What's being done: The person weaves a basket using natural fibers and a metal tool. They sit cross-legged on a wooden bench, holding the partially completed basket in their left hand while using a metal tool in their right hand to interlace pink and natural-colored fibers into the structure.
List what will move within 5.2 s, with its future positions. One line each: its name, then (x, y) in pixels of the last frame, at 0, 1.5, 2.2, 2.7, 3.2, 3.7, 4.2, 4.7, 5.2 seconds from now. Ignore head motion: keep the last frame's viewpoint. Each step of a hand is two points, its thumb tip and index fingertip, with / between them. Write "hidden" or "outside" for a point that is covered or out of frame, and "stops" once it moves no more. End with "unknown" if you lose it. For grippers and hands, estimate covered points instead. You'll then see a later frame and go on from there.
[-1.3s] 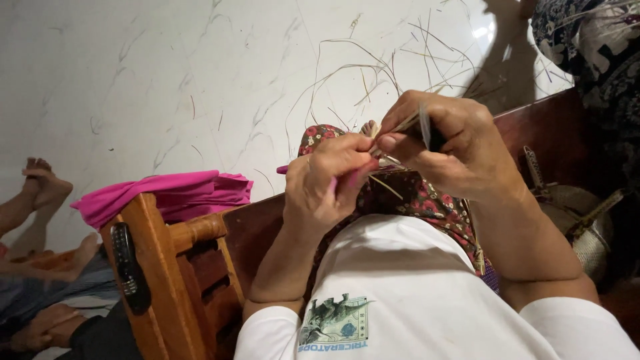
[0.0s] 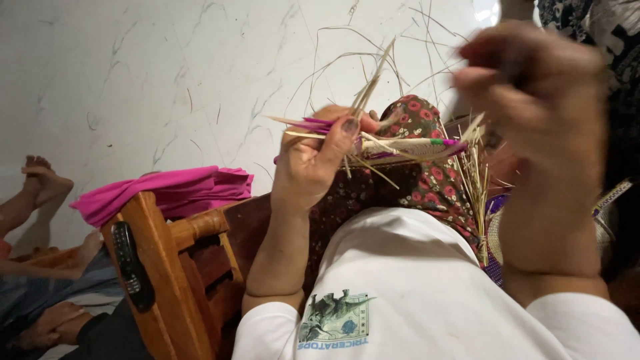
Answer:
woven basket piece with pink and natural fibers: (385, 149) (361, 150) (346, 155) (358, 153) (368, 155) (373, 161) (355, 156) (364, 155) (365, 156)
small knife with black handle: (512, 70) (402, 140) (397, 118) (396, 112) (412, 138) (400, 123) (405, 148) (407, 142) (404, 154)
left hand: (354, 124)/(374, 126) (354, 120)/(369, 132) (297, 132)/(279, 74) (354, 139)/(357, 118) (363, 119)/(370, 113) (373, 121)/(378, 117) (325, 105)/(336, 105) (343, 101)/(352, 105) (357, 104)/(365, 115)
right hand: (455, 73)/(464, 53) (386, 138)/(381, 133) (377, 125)/(382, 139) (375, 126)/(384, 137) (402, 125)/(392, 114) (388, 114)/(379, 132) (395, 135)/(393, 157) (402, 146)/(409, 172) (403, 162)/(417, 182)

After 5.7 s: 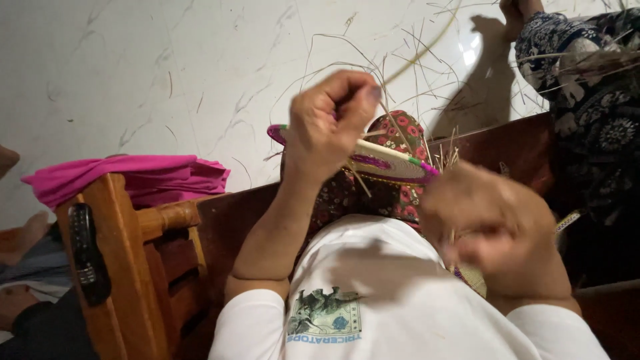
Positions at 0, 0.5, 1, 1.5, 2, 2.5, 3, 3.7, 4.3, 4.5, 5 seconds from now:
woven basket piece with pink and natural fibers: (368, 158) (390, 163) (388, 167) (386, 166) (387, 166) (390, 166) (391, 168) (381, 167) (380, 168) (385, 173) (381, 170)
small knife with black handle: (446, 165) (485, 168) (464, 169) (467, 156) (498, 128) (501, 122) (520, 110) (501, 116) (502, 128) (478, 106) (479, 109)
left hand: (374, 99)/(383, 106) (396, 110)/(398, 118) (398, 113)/(399, 123) (395, 111)/(398, 122) (395, 126)/(395, 130) (392, 129)/(392, 137) (395, 133)/(396, 140) (393, 127)/(386, 133) (389, 124)/(390, 127) (400, 142)/(403, 142) (380, 123)/(384, 128)
right hand: (440, 240)/(441, 235) (448, 183)/(457, 162) (426, 168)/(432, 164) (446, 145)/(439, 138) (498, 114)/(484, 103) (505, 91)/(488, 90) (495, 91)/(491, 85) (488, 92)/(484, 91) (490, 104)/(485, 116) (458, 75)/(460, 77) (461, 79)/(461, 87)

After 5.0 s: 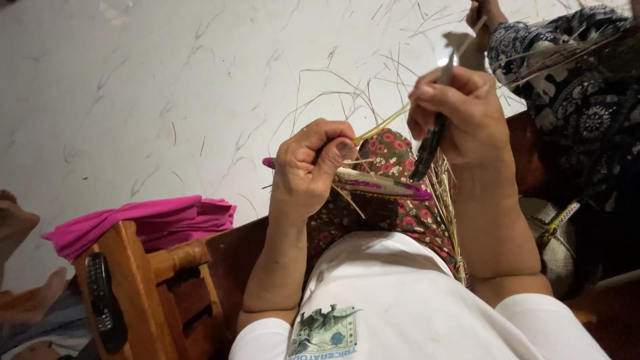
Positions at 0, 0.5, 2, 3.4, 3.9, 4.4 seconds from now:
small knife with black handle: (437, 118) (411, 107) (388, 119) (416, 169) (448, 177) (450, 165)
left hand: (348, 142)/(354, 146) (356, 144)/(360, 148) (350, 126)/(354, 130) (361, 137)/(370, 133) (346, 129)/(351, 127) (345, 122)/(348, 123)
right hand: (417, 95)/(418, 102) (374, 93)/(381, 95) (384, 120)/(376, 127) (404, 151)/(407, 172) (440, 157)/(454, 177) (441, 154)/(437, 167)

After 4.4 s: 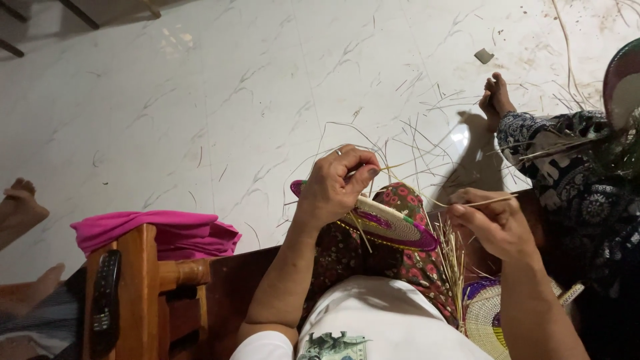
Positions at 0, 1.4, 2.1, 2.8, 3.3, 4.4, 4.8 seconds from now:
small knife with black handle: (460, 220) (432, 191) (435, 225) (499, 243) (452, 196) (436, 209) (430, 194)
right hand: (453, 208)/(448, 220) (424, 197)/(424, 206) (436, 226)/(443, 252) (496, 261)/(503, 258) (448, 212)/(459, 219) (434, 218)/(444, 234) (450, 273)/(450, 277)

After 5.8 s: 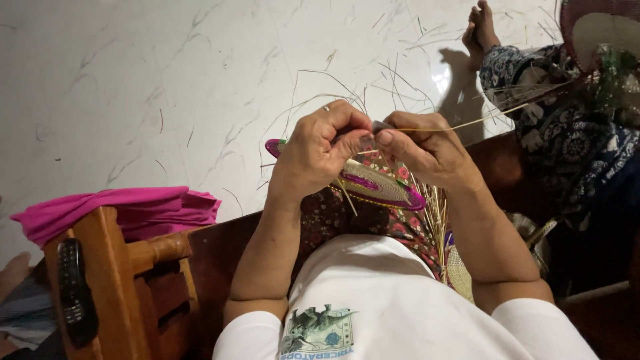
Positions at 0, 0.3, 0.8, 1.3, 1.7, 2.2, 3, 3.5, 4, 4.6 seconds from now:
woven basket piece with pink and natural fibers: (360, 182) (356, 183) (354, 179) (354, 181) (359, 177) (367, 172) (347, 165) (343, 180) (322, 193) (309, 205)
small knife with black handle: (382, 128) (389, 135) (432, 164) (424, 161) (424, 160) (429, 198) (469, 176) (443, 149) (381, 197) (365, 211)
left hand: (371, 134)/(374, 133) (373, 138)/(379, 140) (360, 122)/(366, 125) (364, 129)/(368, 133) (359, 125)/(367, 127) (365, 119)/(373, 122) (310, 124)/(322, 111) (323, 178)/(309, 123) (268, 206)/(282, 195) (289, 206)/(308, 201)
right hand: (378, 135)/(382, 156) (384, 143)/(390, 165) (432, 159)/(436, 181) (426, 169)/(435, 188) (422, 171)/(432, 187) (436, 206)/(437, 218) (454, 179)/(455, 182) (411, 174)/(398, 164) (356, 211)/(347, 203) (342, 225)/(332, 216)

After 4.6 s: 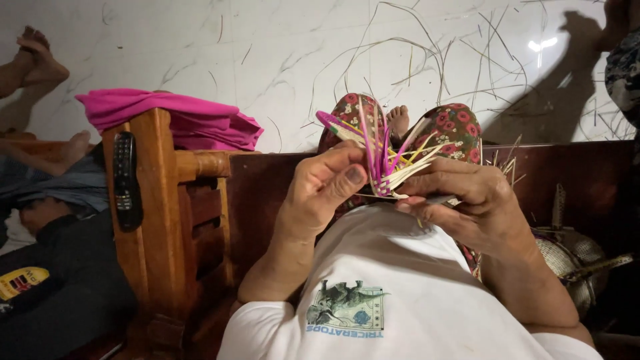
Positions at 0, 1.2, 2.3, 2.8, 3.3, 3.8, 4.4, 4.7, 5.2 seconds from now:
woven basket piece with pink and natural fibers: (382, 175) (436, 158) (455, 163) (457, 167) (462, 167) (466, 166) (459, 167) (463, 168) (459, 164)
small knife with black handle: (445, 200) (575, 181) (560, 173) (557, 175) (558, 175) (576, 180) (551, 182) (570, 194) (572, 179)
left hand: (363, 173)/(381, 169) (428, 140)/(435, 139) (452, 151)/(456, 152) (450, 152)/(457, 149) (455, 153)/(462, 149) (459, 152)/(467, 150) (453, 154)/(459, 157) (453, 160)/(460, 149) (439, 152)/(453, 154)
right hand: (413, 208)/(401, 193) (506, 181)/(497, 167) (496, 190)/(484, 165) (479, 182)/(485, 178) (479, 181)/(486, 171) (483, 175)/(492, 160) (468, 181)/(484, 171) (480, 181)/(496, 169) (486, 167)/(493, 162)

